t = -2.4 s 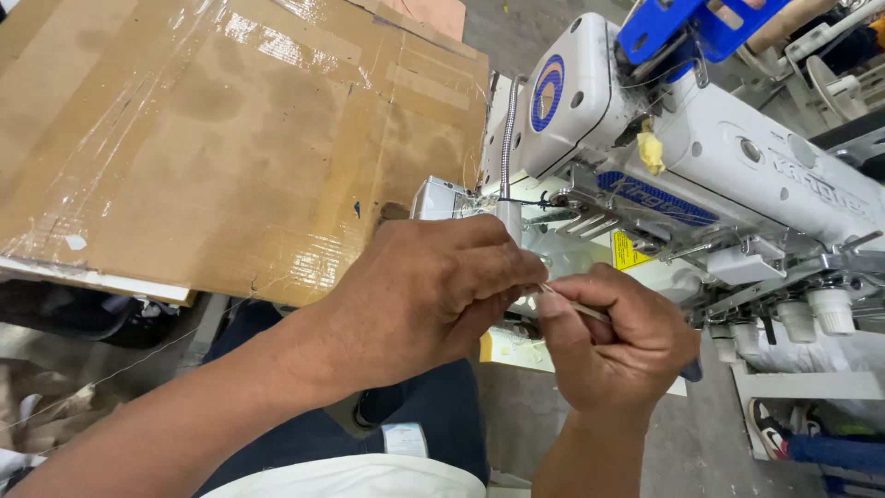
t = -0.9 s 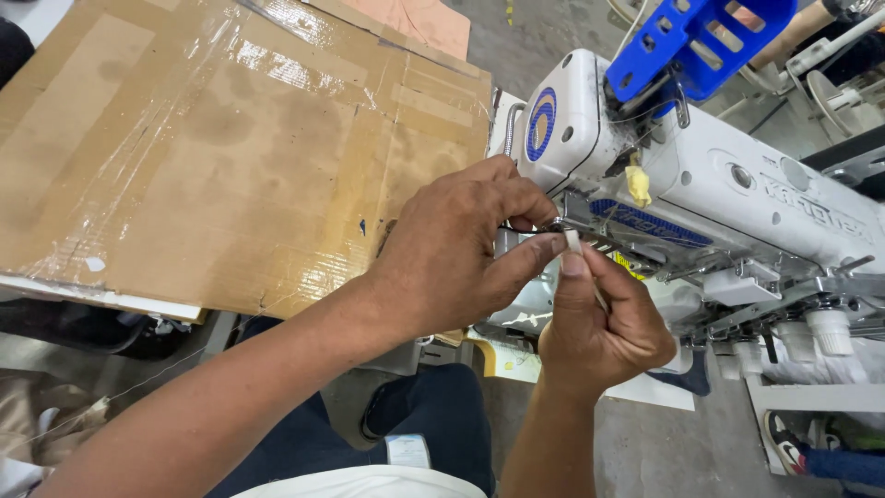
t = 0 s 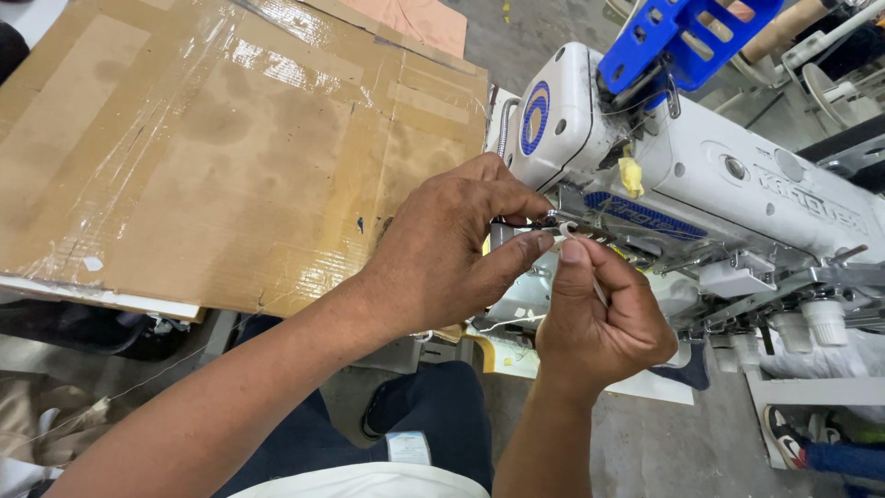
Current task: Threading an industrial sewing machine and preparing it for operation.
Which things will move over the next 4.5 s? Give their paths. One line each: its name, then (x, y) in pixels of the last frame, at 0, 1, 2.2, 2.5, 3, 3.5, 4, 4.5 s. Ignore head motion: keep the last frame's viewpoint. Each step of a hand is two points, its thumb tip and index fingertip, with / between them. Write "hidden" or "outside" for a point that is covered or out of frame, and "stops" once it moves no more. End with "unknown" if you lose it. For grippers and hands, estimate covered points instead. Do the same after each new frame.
narrow white elastic tape: (573, 238) (562, 245) (581, 261) (579, 263) (578, 261) (577, 260) (572, 230) (584, 237)
left hand: (544, 239)/(551, 225) (541, 234)/(560, 214) (541, 211)/(558, 220) (539, 209)/(549, 229) (539, 216)/(542, 233) (535, 210)/(556, 204) (542, 205)/(543, 195) (528, 188)/(519, 189)
right hand: (574, 243)/(586, 241) (557, 240)/(569, 231) (572, 231)/(582, 239) (564, 233)/(575, 236) (560, 235)/(573, 237) (558, 232)/(575, 236) (566, 231)/(589, 240) (571, 235)/(595, 244)

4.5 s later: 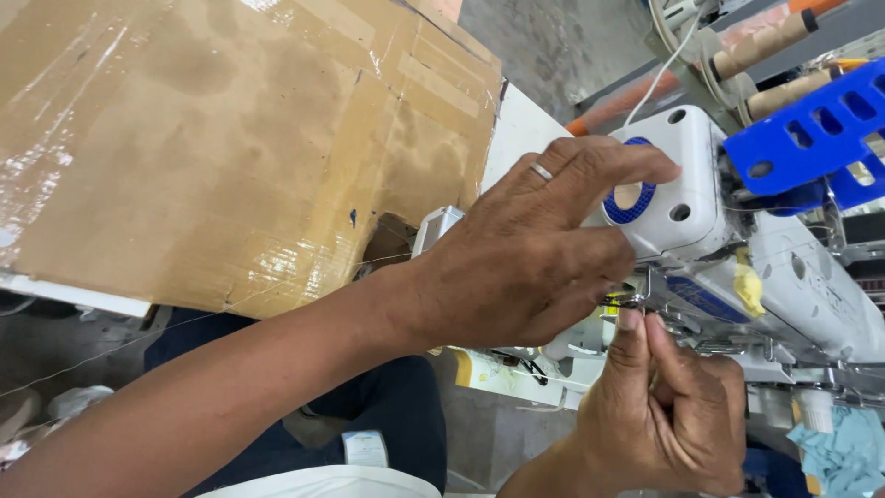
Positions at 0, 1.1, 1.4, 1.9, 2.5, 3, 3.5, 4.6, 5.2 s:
narrow white elastic tape: (643, 313) (656, 335) (638, 312) (589, 309) (611, 325) (608, 322) (603, 310) (593, 293) (631, 289)
left hand: (623, 269)/(611, 267) (633, 286)/(637, 289) (595, 270)/(607, 266) (573, 283)/(581, 265) (638, 308)/(662, 299) (631, 305)/(665, 304) (614, 290)/(626, 295) (576, 289)/(575, 293) (610, 259)/(618, 259)
right hand: (629, 308)/(655, 323) (628, 329)/(656, 329) (631, 323)/(650, 323) (596, 328)/(593, 328) (620, 345)/(612, 340) (621, 343)/(611, 340) (612, 339)/(607, 336) (473, 322)/(483, 375) (620, 405)/(618, 376)

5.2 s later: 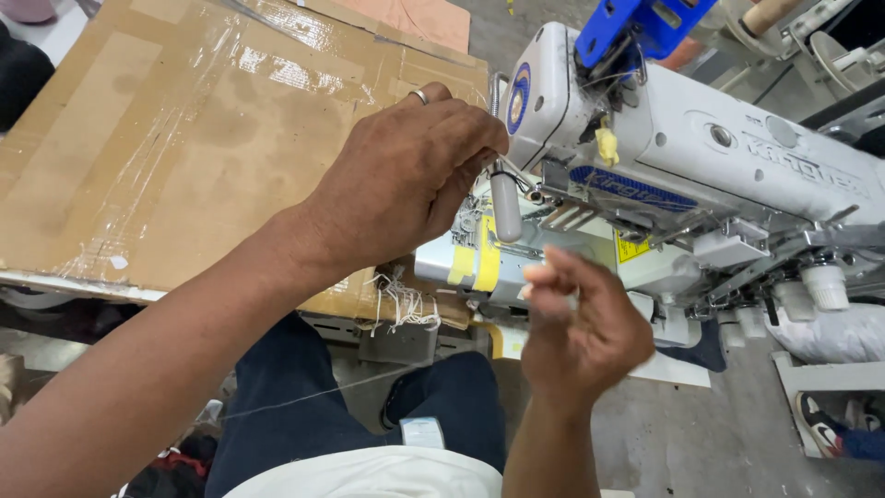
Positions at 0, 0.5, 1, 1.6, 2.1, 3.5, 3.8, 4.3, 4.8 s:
narrow white elastic tape: (514, 172) (515, 179) (523, 178) (545, 220) (554, 206) (492, 111) (488, 203) (471, 211) (469, 223)
left hand: (485, 148)/(496, 149) (479, 171)/(492, 179) (503, 169)/(487, 199) (507, 177)/(490, 198) (496, 178)/(503, 193) (498, 179)/(496, 164) (490, 180)/(501, 181) (484, 194)/(486, 205) (474, 204)/(481, 217)
right hand: (549, 285)/(553, 265) (511, 256)/(521, 262) (508, 198)/(520, 185) (543, 201)/(551, 200) (539, 175)/(557, 167) (502, 47)/(531, 82) outside (528, 249)/(523, 210) (528, 225)/(507, 206)

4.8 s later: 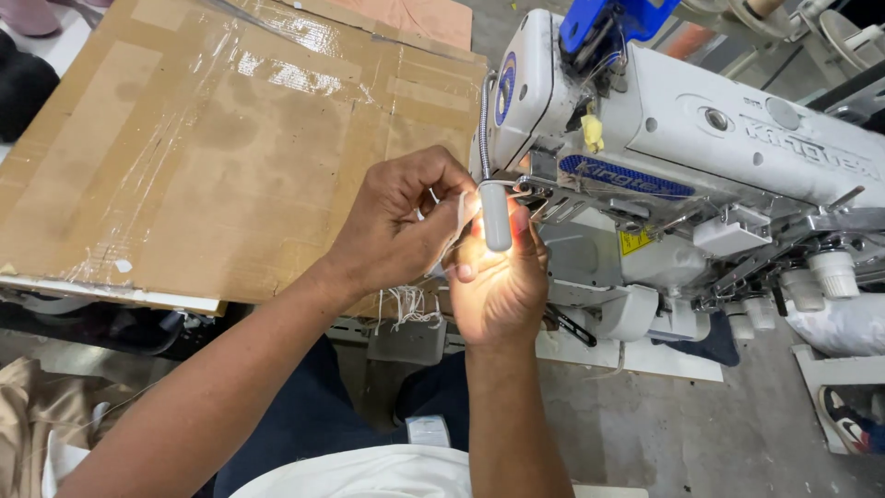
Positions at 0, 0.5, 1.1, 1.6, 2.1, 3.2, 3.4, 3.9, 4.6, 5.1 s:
narrow white elastic tape: (460, 214) (521, 203) (519, 203) (520, 214) (508, 219) (513, 211) (500, 212) (527, 221) (601, 271) (580, 248)
left hand: (464, 195)/(470, 208) (431, 172)/(447, 163) (495, 161)/(485, 157) (469, 145)/(462, 154) (443, 187)/(438, 195) (455, 220)/(462, 215) (432, 207)/(422, 186) (524, 214)/(511, 217) (453, 210)/(447, 223) (559, 229)/(557, 253)
right hand: (521, 216)/(500, 197) (511, 213)/(502, 225) (516, 231)/(511, 234) (506, 246)/(504, 246) (488, 250)/(494, 242) (481, 208)/(471, 220) (500, 210)/(491, 207) (523, 232)/(517, 228) (641, 259)/(626, 266) (591, 259)/(583, 266)

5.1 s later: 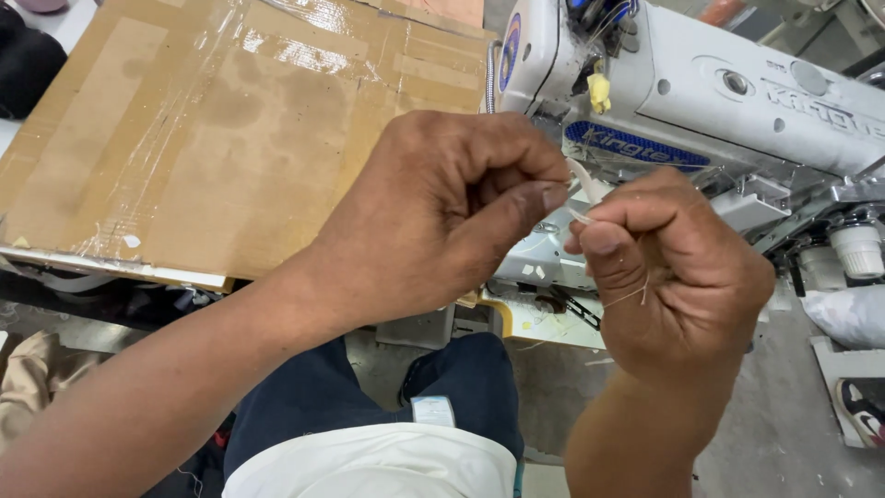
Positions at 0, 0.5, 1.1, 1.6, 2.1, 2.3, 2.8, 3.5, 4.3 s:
narrow white elastic tape: (581, 210) (534, 202) (535, 188) (562, 184) (545, 194) (553, 197) (560, 200) (570, 180) (541, 180)
left hand: (558, 188)/(556, 214) (574, 130)/(575, 148) (495, 180)/(491, 171) (529, 186)/(517, 216) (528, 182)/(518, 198) (533, 179)/(520, 196) (534, 183)/(517, 197) (568, 210)/(558, 216) (492, 167)/(477, 195)
right hand: (593, 221)/(586, 233) (548, 217)/(548, 229) (556, 199)/(553, 206) (552, 197)/(553, 202) (572, 295)/(549, 306) (442, 412)/(423, 373) (645, 358)/(651, 302) (558, 201)/(559, 204) (562, 187)/(555, 188)

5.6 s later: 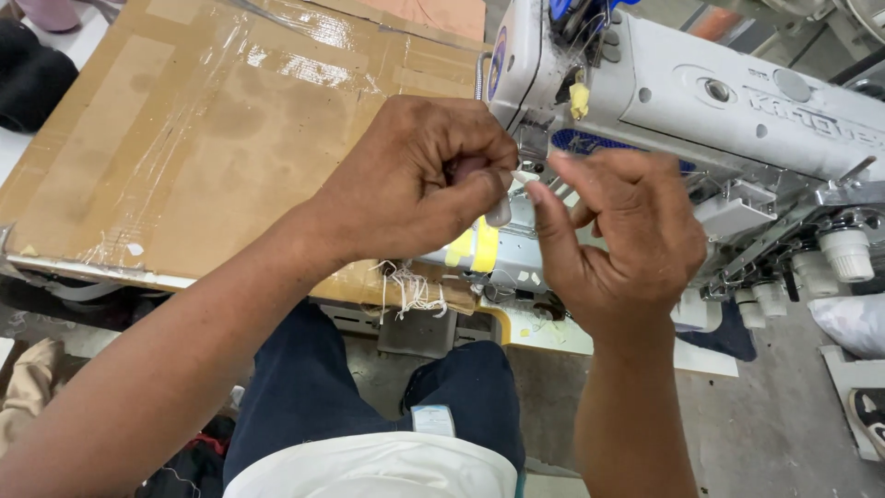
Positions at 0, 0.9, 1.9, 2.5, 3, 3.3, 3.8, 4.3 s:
narrow white elastic tape: (526, 177) (515, 170) (508, 176) (525, 186) (519, 178) (535, 176) (534, 194) (522, 194)
left hand: (492, 176)/(497, 195) (501, 181)/(502, 175) (497, 178)/(494, 187) (511, 175)/(507, 201) (500, 183)/(505, 200) (470, 167)/(463, 187) (473, 164)/(454, 202) (509, 186)/(516, 201)
right hand: (533, 181)/(558, 163) (530, 151)/(534, 164) (509, 179)/(513, 156) (530, 196)/(554, 170) (529, 180)/(532, 183) (574, 186)/(570, 196) (571, 208)/(569, 220) (519, 154)/(534, 159)

